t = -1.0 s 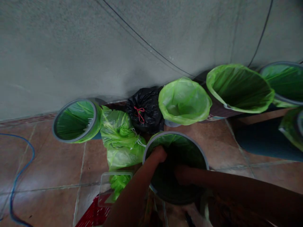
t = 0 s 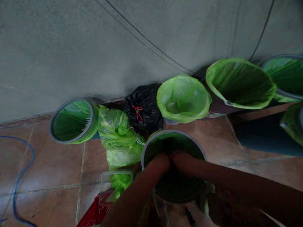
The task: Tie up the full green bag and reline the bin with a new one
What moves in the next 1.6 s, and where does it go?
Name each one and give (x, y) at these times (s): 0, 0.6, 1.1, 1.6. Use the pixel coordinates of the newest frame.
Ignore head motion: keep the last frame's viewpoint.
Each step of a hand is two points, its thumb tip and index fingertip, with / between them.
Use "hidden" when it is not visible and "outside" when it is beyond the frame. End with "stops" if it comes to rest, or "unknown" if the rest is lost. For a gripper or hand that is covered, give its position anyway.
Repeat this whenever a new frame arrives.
right hand: (178, 166)/(170, 159) (180, 166)/(175, 162) (175, 138)/(169, 132) (174, 133)/(171, 130)

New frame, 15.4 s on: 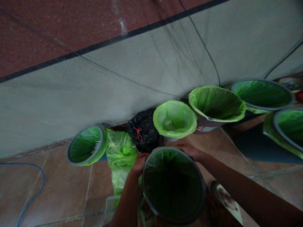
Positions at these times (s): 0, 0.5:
left hand: (151, 155)/(153, 157) (144, 176)/(144, 175)
right hand: (174, 148)/(173, 150) (193, 157)/(189, 164)

